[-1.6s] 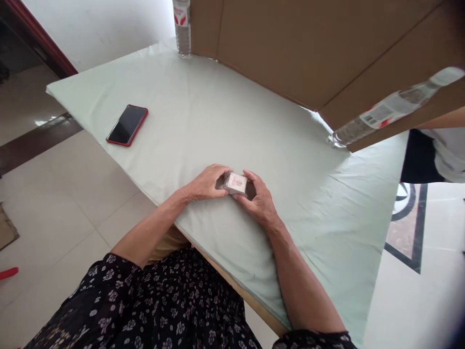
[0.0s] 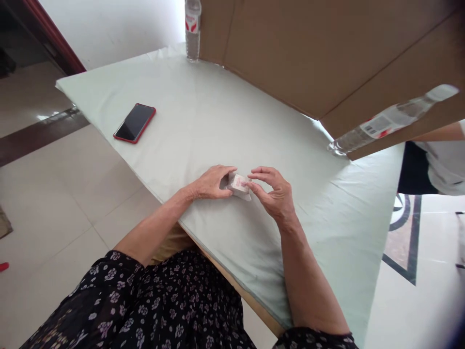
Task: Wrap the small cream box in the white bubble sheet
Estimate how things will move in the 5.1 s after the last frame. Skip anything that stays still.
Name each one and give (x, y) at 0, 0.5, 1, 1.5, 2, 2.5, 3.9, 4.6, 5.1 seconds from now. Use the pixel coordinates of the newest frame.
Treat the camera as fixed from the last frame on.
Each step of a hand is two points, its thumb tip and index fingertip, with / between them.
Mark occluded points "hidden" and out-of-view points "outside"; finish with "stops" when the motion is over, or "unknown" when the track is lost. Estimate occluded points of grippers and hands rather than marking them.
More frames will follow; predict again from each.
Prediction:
white bubble sheet: (240, 187) (240, 185) (243, 183) (245, 181) (245, 174) (243, 173) (247, 173) (242, 176) (238, 188)
left hand: (229, 192)/(237, 170) (238, 186)/(238, 176) (236, 194)/(240, 165) (238, 187)/(240, 181) (235, 183)/(238, 181) (233, 180)/(240, 168) (212, 169)/(211, 170) (228, 177)/(233, 160) (221, 177)/(224, 173)
right hand: (248, 181)/(246, 177) (249, 175)/(245, 178) (258, 153)/(256, 157) (265, 159)/(261, 157) (255, 149)/(255, 158) (245, 170)/(252, 172) (269, 180)/(268, 184) (251, 185)/(253, 174) (239, 217)/(234, 212)

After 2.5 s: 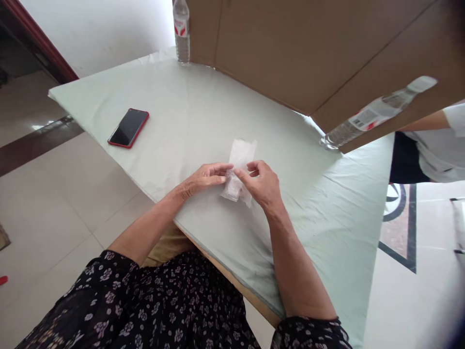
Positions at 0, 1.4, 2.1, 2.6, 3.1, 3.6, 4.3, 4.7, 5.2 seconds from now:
small cream box: (234, 188) (234, 188) (234, 188) (234, 188) (244, 184) (287, 202) (287, 202) (285, 204) (271, 188)
white bubble sheet: (238, 173) (243, 172) (238, 175) (234, 188) stops
left hand: (229, 180)/(236, 168) (208, 169)/(207, 171) (224, 177)/(228, 160) (217, 177)/(220, 173) (225, 202)/(226, 174) (225, 201)/(225, 171) (224, 200)/(229, 179) (221, 206)/(224, 177) (221, 206)/(223, 175)
right hand: (240, 170)/(247, 171) (264, 178)/(263, 182) (246, 183)/(248, 173) (236, 216)/(231, 211) (245, 190)/(250, 175) (266, 195)/(273, 179) (229, 206)/(235, 181) (263, 194)/(268, 178) (266, 190)/(273, 174)

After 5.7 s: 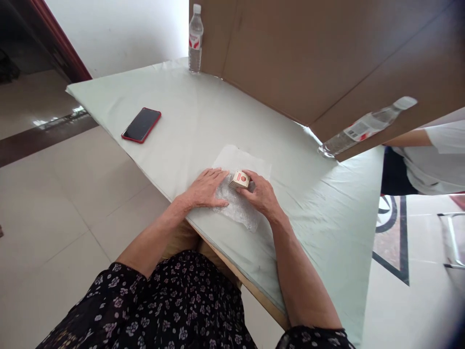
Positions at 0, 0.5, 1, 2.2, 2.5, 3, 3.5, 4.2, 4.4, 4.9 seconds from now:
small cream box: (240, 180) (244, 181) (255, 189) (255, 189) (255, 189) (255, 189) hidden hidden hidden hidden
white bubble sheet: (238, 185) (238, 185) (242, 177) (242, 180) (242, 180) (243, 176) (236, 175) (238, 174) (243, 173) (249, 174)
left hand: (226, 203)/(229, 174) (219, 208)/(230, 186) (226, 186)/(228, 188) (240, 179)/(233, 180) (239, 181)/(234, 181) (240, 180)/(233, 180) (218, 174)/(215, 167) (220, 177)/(212, 175) (226, 176)/(224, 174) (237, 183)/(244, 185)
right hand: (239, 188)/(240, 172) (240, 190)/(241, 170) (251, 184)/(250, 169) (250, 185)/(254, 188) (250, 186)/(254, 187) (244, 189)/(237, 189) (237, 190)/(233, 187) (234, 190)/(233, 187) (234, 189)/(233, 186) (249, 191)/(241, 191)

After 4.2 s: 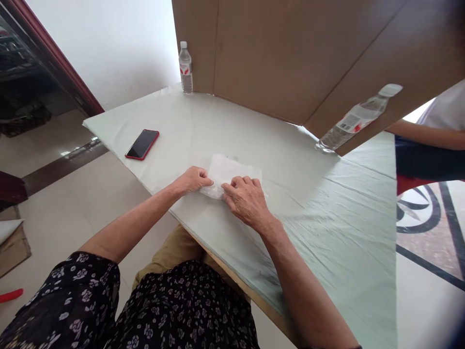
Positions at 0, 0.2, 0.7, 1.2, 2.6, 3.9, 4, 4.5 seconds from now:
white bubble sheet: (231, 179) (235, 177) (241, 178) (246, 185) (236, 177) (237, 181) (238, 182) (234, 197)
left hand: (212, 183)/(203, 182) (217, 182)/(214, 180) (228, 187)/(234, 188) (232, 191)/(235, 188) (235, 190)/(236, 178) (233, 193)/(240, 190) (233, 193)/(238, 188) (229, 196)/(230, 190)
right hand: (226, 194)/(226, 191) (226, 193)/(226, 191) (240, 193)/(233, 194) (265, 199)/(272, 195) (241, 197)/(239, 177) (234, 170)/(235, 171) (235, 173)/(235, 175) (238, 201)/(232, 191)

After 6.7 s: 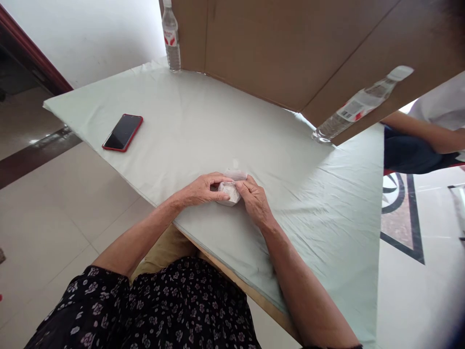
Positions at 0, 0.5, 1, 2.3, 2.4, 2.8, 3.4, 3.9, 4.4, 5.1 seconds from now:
small cream box: (229, 194) (230, 193) (232, 190) (228, 192) (227, 190) (225, 188) (226, 185) (231, 180) stops
left hand: (228, 197)/(235, 184) (229, 197)/(233, 185) (231, 194)/(234, 183) (226, 186)/(226, 163) (227, 184)/(226, 163) (224, 178)/(224, 164) (221, 178)/(222, 165) (211, 171)/(213, 159) (207, 186)/(208, 166) (229, 179)/(221, 158)
right hand: (237, 181)/(228, 188) (245, 176)/(235, 179) (229, 197)/(234, 177) (231, 168)/(234, 161) (231, 171)/(233, 163) (229, 183)/(222, 178) (221, 198)/(228, 163) (225, 190)/(236, 162) (230, 195)/(244, 162) (242, 176)/(240, 170)

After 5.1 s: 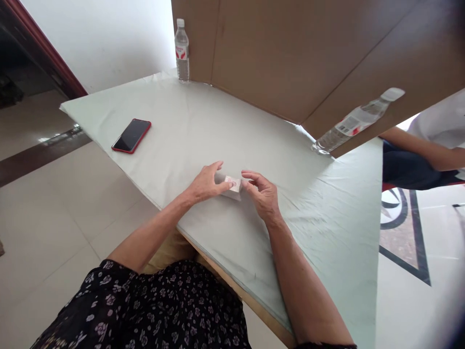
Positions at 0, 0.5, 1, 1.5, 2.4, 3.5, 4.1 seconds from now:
small cream box: (232, 186) (229, 185) (232, 193) (228, 199) (233, 191) stops
white bubble sheet: (232, 186) (231, 187) (237, 182) (240, 182) (240, 182) (238, 182) (234, 196)
left hand: (230, 185)/(223, 164) (231, 186)/(229, 174) (235, 193)/(231, 160) (233, 186)/(236, 177) (217, 177)/(216, 179) (227, 184)/(227, 162) (221, 178)/(221, 180)
right hand: (243, 182)/(241, 176) (233, 179)/(231, 179) (245, 154)/(242, 158) (260, 151)/(260, 152) (257, 175)/(257, 177) (249, 186)/(251, 174) (242, 208)/(240, 209)

